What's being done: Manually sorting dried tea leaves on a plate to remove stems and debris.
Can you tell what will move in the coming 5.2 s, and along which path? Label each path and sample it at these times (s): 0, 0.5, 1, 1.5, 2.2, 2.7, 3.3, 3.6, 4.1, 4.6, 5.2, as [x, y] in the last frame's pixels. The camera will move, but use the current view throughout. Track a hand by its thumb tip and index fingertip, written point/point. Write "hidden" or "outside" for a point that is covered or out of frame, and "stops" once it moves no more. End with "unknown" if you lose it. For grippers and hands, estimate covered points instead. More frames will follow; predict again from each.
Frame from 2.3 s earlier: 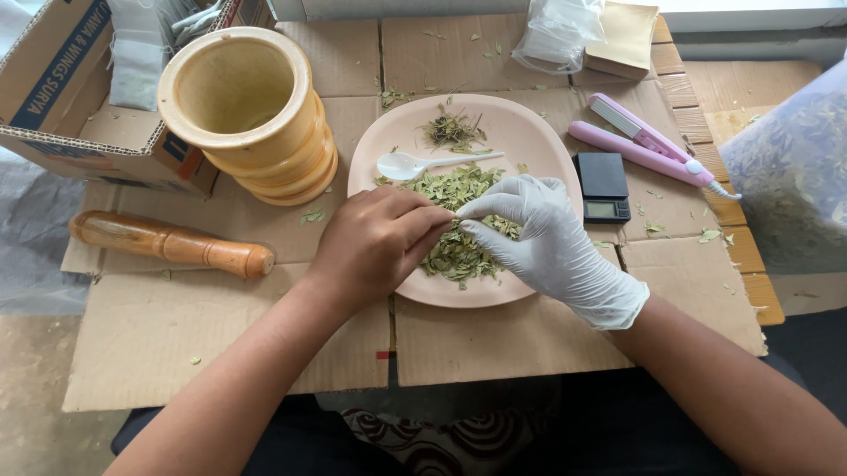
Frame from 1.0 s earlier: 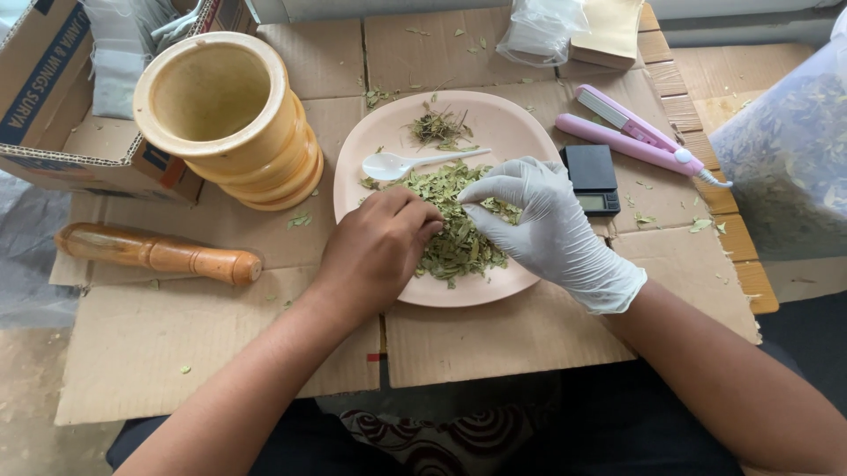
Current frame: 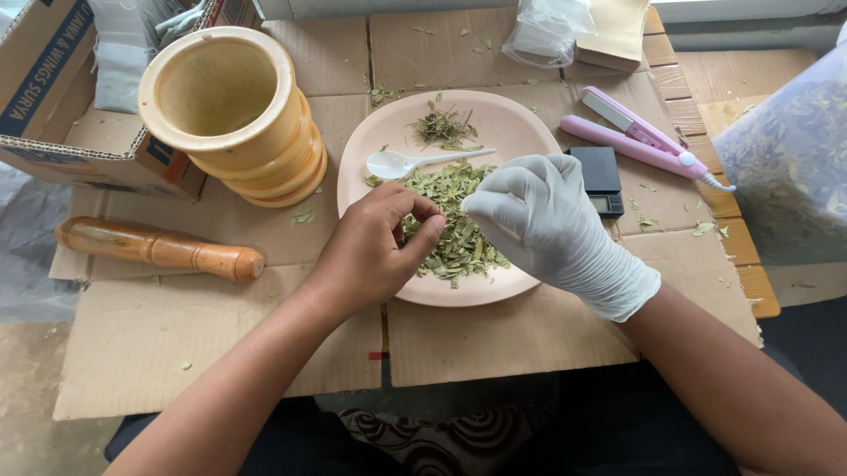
pile of dried green tea leaves: [454, 222] [454, 222] [454, 222] [454, 222] [454, 222] [454, 222] [450, 223] [452, 214] [457, 203] [456, 217] [452, 217]
left hand: [438, 220]/[438, 222] [447, 234]/[454, 234] [433, 225]/[440, 204] [419, 220]/[429, 196] [412, 252]/[419, 200] [411, 242]/[417, 224] [447, 264]/[436, 191] [435, 228]/[445, 186] [426, 185]/[437, 193] [425, 205]/[433, 207] [406, 264]/[399, 200]
right hand: [474, 204]/[470, 206] [464, 217]/[452, 230] [469, 165]/[466, 151] [469, 124]/[449, 97] [537, 204]/[529, 189] [502, 216]/[497, 213] [476, 262]/[443, 184] [465, 234]/[443, 188] [482, 164]/[467, 156] [474, 183]/[457, 171] [536, 206]/[504, 186]

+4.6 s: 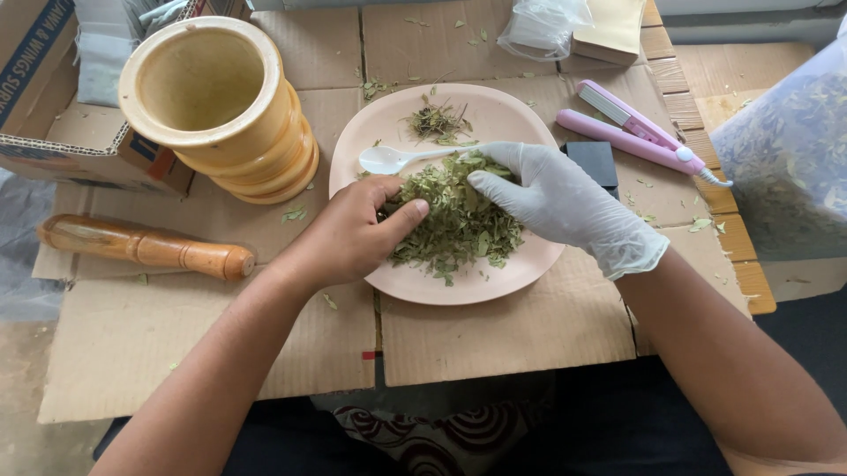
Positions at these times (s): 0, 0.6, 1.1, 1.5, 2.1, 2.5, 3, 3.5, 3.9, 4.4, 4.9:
pile of dried green tea leaves: [450, 214] [446, 214] [446, 214] [435, 216] [435, 217] [423, 215] [422, 216] [433, 217] [440, 221] stops
left hand: [418, 202]/[426, 204] [400, 263]/[392, 197] [397, 238]/[399, 208] [401, 216]/[406, 208] [400, 203]/[408, 193] [390, 200]/[400, 191] [379, 204]/[393, 190] [375, 201]/[391, 185] [422, 206]/[418, 181] [432, 206]/[422, 195] [412, 197]/[411, 197]
right hand: [468, 180]/[451, 168] [531, 203]/[499, 182] [485, 211]/[465, 185] [447, 210]/[434, 198] [455, 197]/[438, 175] [425, 234]/[420, 211] [421, 219]/[406, 210] [440, 177]/[430, 162] [428, 183]/[418, 166] [424, 190]/[412, 173] [435, 198]/[417, 180]

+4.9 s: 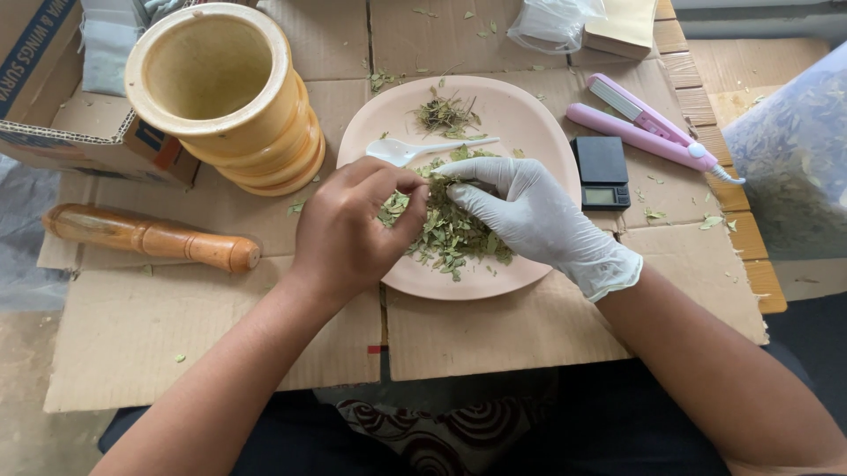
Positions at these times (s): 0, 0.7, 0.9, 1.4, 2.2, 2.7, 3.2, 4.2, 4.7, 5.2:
left hand: [419, 191]/[419, 191] [437, 204]/[440, 204] [439, 213]/[437, 212] [419, 190]/[414, 183] [430, 204]/[426, 197] [427, 209]/[427, 197] [417, 216]/[421, 196] [386, 231]/[382, 201] [393, 213]/[400, 198] [420, 223]/[421, 193]
right hand: [443, 192]/[425, 174] [429, 196]/[406, 156] [431, 199]/[408, 156] [452, 203]/[436, 152] [452, 177]/[443, 179] [445, 187]/[442, 188] [443, 114]/[440, 124] [534, 220]/[502, 166] [515, 201]/[489, 167] [455, 189]/[453, 189]

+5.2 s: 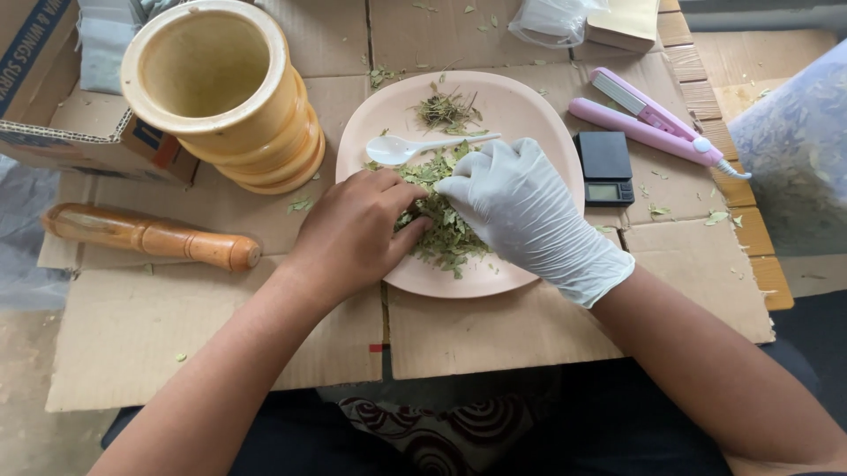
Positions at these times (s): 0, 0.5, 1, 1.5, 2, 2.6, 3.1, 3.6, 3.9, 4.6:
left hand: [421, 222]/[423, 191] [436, 208]/[436, 185] [428, 198]/[426, 188] [425, 189]/[427, 183] [379, 190]/[390, 184] [383, 176]/[374, 178] [391, 182]/[381, 185] [387, 184]/[387, 178] [419, 204]/[427, 200] [430, 207]/[447, 183]
right hand: [457, 188]/[455, 187] [457, 200]/[448, 195] [462, 207]/[449, 199] [448, 184]/[439, 181] [463, 173]/[457, 175] [459, 182]/[453, 182] [458, 188]/[452, 184] [456, 185]/[451, 188] [457, 181]/[448, 188] [457, 179]/[456, 180]

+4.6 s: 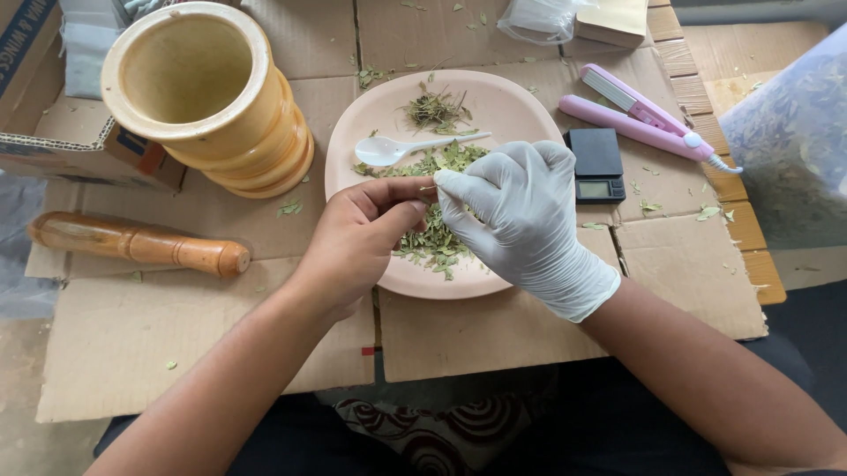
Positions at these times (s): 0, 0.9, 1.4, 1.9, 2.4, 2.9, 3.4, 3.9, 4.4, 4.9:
left hand: [420, 207]/[436, 183] [415, 211]/[440, 169] [418, 187]/[423, 179] [408, 175]/[415, 164] [392, 170]/[416, 154] [399, 251]/[392, 193] [404, 236]/[392, 187] [395, 218]/[384, 189] [409, 195]/[410, 179] [392, 182]/[396, 179]
right hand: [444, 180]/[444, 181] [448, 169]/[442, 164] [429, 83]/[433, 89] [427, 164]/[408, 148] [440, 104]/[439, 111] [467, 163]/[449, 139] [446, 196]/[441, 165] [415, 162]/[425, 158] [434, 189]/[445, 183] [444, 196]/[449, 177]

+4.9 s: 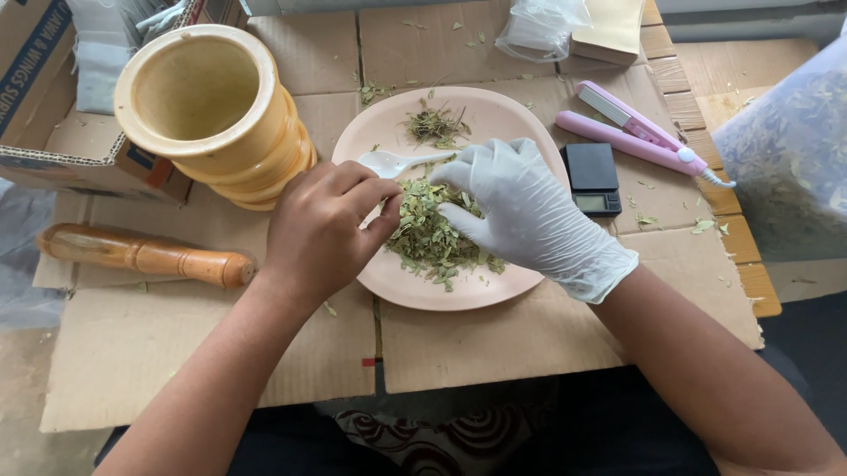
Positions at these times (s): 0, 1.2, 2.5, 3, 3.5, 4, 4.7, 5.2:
left hand: [391, 195]/[395, 192] [386, 216]/[372, 204] [412, 257]/[408, 220] [410, 249]/[407, 232] [404, 237]/[397, 233] [426, 230]/[421, 213] [426, 214]/[422, 206] [408, 208]/[405, 203]
right hand: [442, 209]/[448, 190] [458, 151]/[442, 140] [490, 210]/[476, 191] [484, 204]/[478, 197] [488, 199]/[479, 190] [480, 190]/[472, 178] [468, 188]/[453, 159] [497, 193]/[481, 176]

